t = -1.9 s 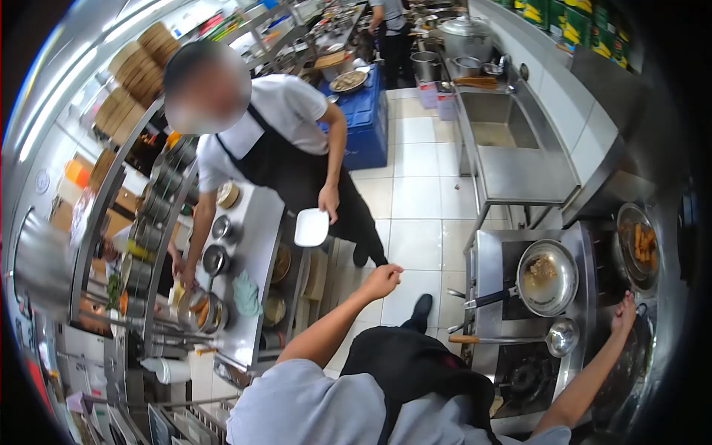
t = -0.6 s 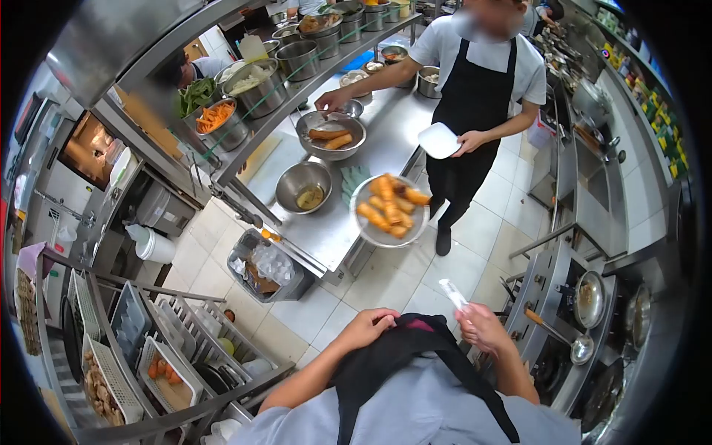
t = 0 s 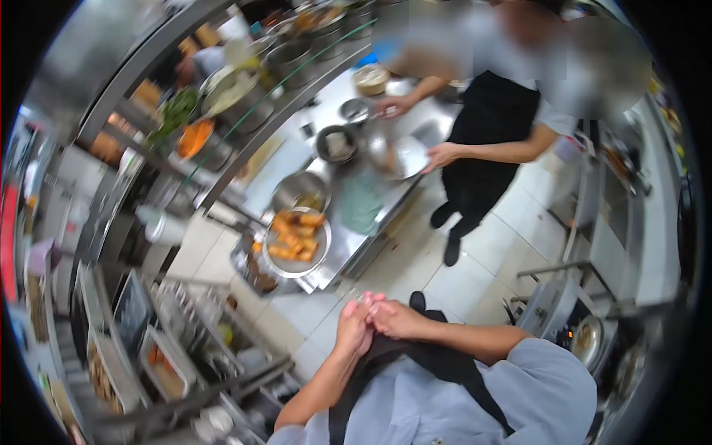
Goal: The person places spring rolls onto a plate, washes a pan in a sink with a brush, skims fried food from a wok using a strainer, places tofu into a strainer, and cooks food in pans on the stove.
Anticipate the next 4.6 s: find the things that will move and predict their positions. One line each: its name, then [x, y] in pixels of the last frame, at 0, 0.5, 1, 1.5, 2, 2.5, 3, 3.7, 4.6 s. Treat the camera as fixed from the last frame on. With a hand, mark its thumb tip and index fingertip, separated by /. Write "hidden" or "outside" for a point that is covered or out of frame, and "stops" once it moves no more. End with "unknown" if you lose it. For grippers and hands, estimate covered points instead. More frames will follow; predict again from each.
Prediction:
long-handled wire skimmer: [296, 241] [300, 232] [279, 251] [280, 242] [285, 223] [287, 203] [282, 188] [336, 186] [648, 361]
round steel mesh colander: [384, 149] [384, 149] [384, 149] [384, 149] [384, 149] [298, 181] [303, 192] [298, 206] [298, 206]
left hand: [364, 299]/[369, 299] [350, 313]/[354, 311] [313, 348]/[318, 344] [311, 350]/[315, 346] [318, 341]/[324, 339] [315, 318]/[319, 316] [299, 280]/[301, 275] [316, 293]/[323, 299] [438, 314]/[436, 306]
right hand: [370, 309]/[371, 322] [398, 277]/[397, 288] [398, 269]/[395, 273] [395, 255]/[394, 259] [388, 218]/[388, 223] [324, 190]/[333, 189] [323, 197]/[328, 196] [377, 275]/[377, 278] [613, 373]/[613, 371]

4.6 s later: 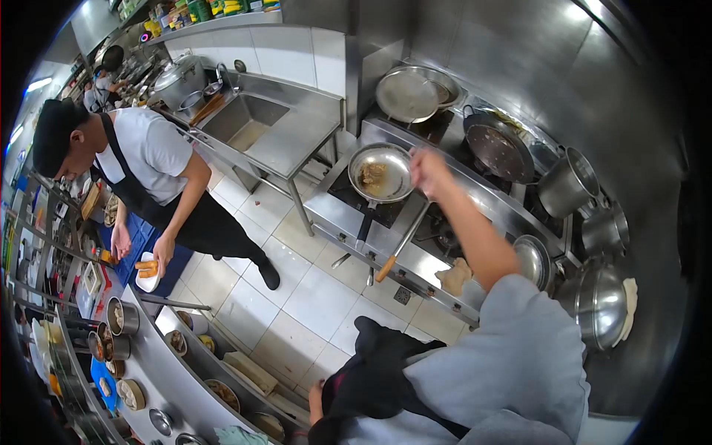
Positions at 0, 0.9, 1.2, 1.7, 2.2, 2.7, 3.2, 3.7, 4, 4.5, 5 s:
small white square plate: hidden hidden hidden [207, 414] outside [201, 439] [219, 421] [250, 388] [234, 438] outside outside
fried spring roll: hidden hidden hidden hidden hidden hidden hidden outside outside outside [243, 442]
left hand: [327, 382]/[321, 379] [327, 411]/[327, 414] [272, 402]/[270, 401] [217, 419]/[211, 420] outside [197, 442]/outside [232, 407]/[232, 409] [253, 422]/[247, 421] outside outside outside
right hand: [413, 157]/[410, 157] [338, 353]/[335, 336] [312, 345]/[309, 338] [287, 354]/[287, 352] [277, 350]/[276, 348] [273, 350]/[272, 348] [262, 351]/[260, 351] [251, 379]/[244, 380] [233, 430]/[224, 427] outside outside/[229, 442]

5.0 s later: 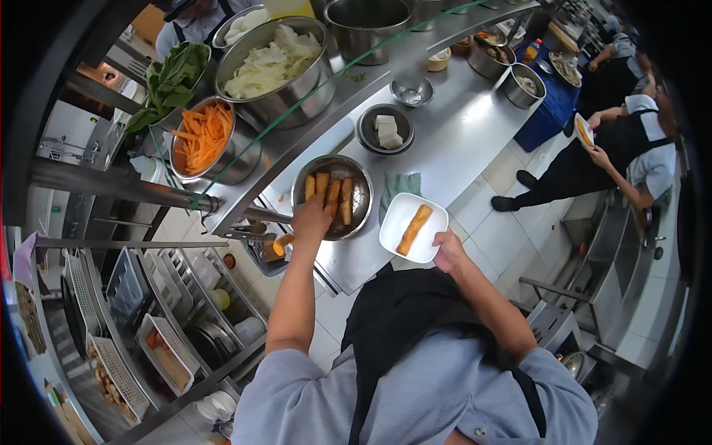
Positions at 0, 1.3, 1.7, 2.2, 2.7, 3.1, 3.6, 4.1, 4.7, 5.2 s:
small white square plate: [414, 228] [422, 232] [412, 239] [434, 249] [473, 275] [498, 279] [492, 276] [484, 263] [475, 272] [453, 283]
fried spring roll: [414, 229] [418, 232] [416, 242] [437, 251] [473, 273] [493, 279] [490, 276] [483, 265] [469, 273] [450, 282]
fried spring roll: [333, 197] [332, 199] [402, 238] [428, 246] [469, 272] [494, 276] [488, 273] [479, 261] [473, 270] [449, 283]
left hand: [330, 208]/[323, 206] [338, 218]/[328, 221] [385, 243]/[373, 237] [308, 238]/[310, 242] [411, 257]/[408, 257] [484, 289]/[478, 274] [357, 227]/[351, 226] [350, 217]/[343, 211] [457, 287]/[457, 273] [442, 302]/[439, 289]
right hand: [434, 243]/[425, 218] [443, 250]/[431, 216] [433, 252]/[423, 225] [455, 264]/[443, 238] [493, 287]/[482, 259] [511, 293]/[505, 266] [509, 288]/[500, 263] [503, 277]/[492, 251] [494, 284]/[486, 254] [495, 298]/[486, 287]

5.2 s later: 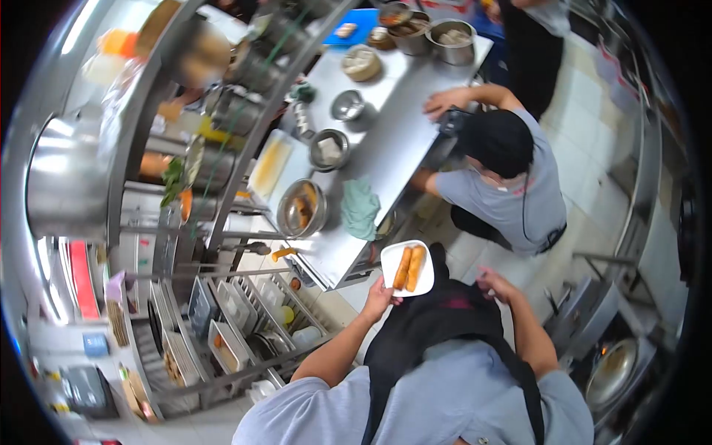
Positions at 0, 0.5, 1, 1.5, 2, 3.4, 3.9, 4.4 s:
small white square plate: [407, 268] [396, 273] [393, 269] [385, 269] [423, 219] [433, 136] hidden hidden
fried spring roll: [415, 268] [402, 272] [399, 269] [391, 269] [427, 219] [435, 136] hidden hidden
fried spring roll: [402, 268] [392, 274] [389, 271] [381, 270] [419, 220] [430, 139] hidden hidden
left hand: [393, 287]/[393, 275] [385, 292]/[386, 282] [381, 288]/[382, 277] [380, 285]/[382, 276] [416, 238]/[419, 229] [430, 146]/[436, 144] [442, 273]/[444, 260] [369, 261]/[377, 253]
right hand: [482, 281]/[478, 270] [493, 325]/[492, 323] [446, 295]/[446, 284] [398, 269]/[394, 257] [455, 318]/[470, 313] [474, 310]/[483, 305] [471, 316]/[480, 311] [458, 343]/[460, 343]

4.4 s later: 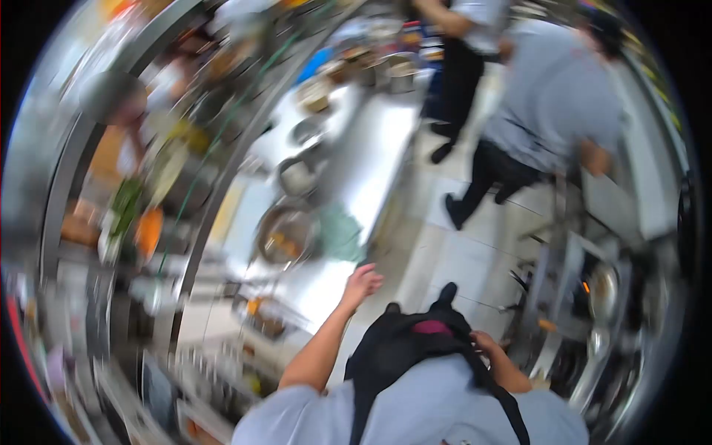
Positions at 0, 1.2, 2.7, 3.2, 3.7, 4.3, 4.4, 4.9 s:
left hand: [373, 277]/[375, 269] [364, 366]/[367, 358] [371, 356]/[372, 349] [394, 327]/[393, 324] [430, 292]/[428, 295] [439, 317]/[430, 321] [439, 320]/[431, 325] [397, 295]/[393, 295]
right hand: [467, 335]/[466, 335] [416, 428]/[418, 422] [464, 412]/[464, 409] [545, 274]/[537, 274] [552, 268]/[547, 271] [515, 271]/[512, 273] [504, 277]/[502, 277] [494, 317]/[492, 317]

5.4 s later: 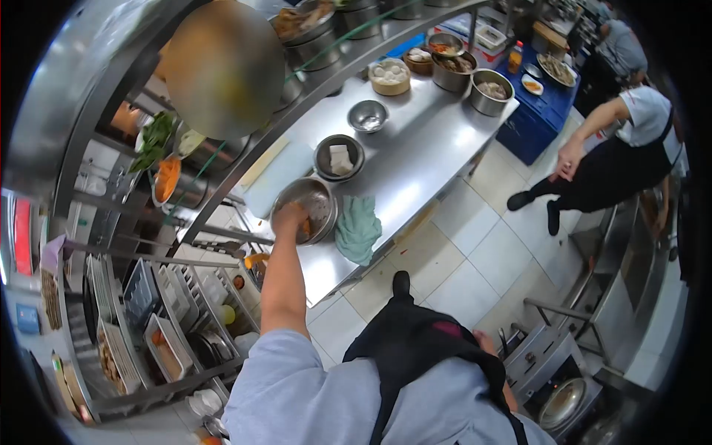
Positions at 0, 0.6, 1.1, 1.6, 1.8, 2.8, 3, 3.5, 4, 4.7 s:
fried spring roll: [305, 226] [440, 251] hidden hidden hidden hidden hidden hidden hidden hidden
green cloth: [357, 229] [357, 229] [357, 229] [357, 229] [357, 229] [310, 269] [315, 266] [315, 266] hidden hidden
left hand: [307, 213]/[294, 214] [448, 246]/[445, 248] [427, 165]/[413, 169] [438, 312]/[430, 296] [400, 328]/[391, 330] [335, 260]/[329, 252] [340, 231]/[350, 228] [390, 296]/[396, 287] [421, 308]/[418, 306] [452, 339]/[448, 332]
right hand: [475, 330]/[472, 330] [458, 322]/[459, 322] [465, 323]/[468, 322] [463, 328]/[468, 324] [464, 331]/[465, 330] [444, 277]/[445, 275] [455, 299]/[455, 299] [457, 331]/[449, 338] [447, 370]/[451, 371] [592, 440]/[593, 435]

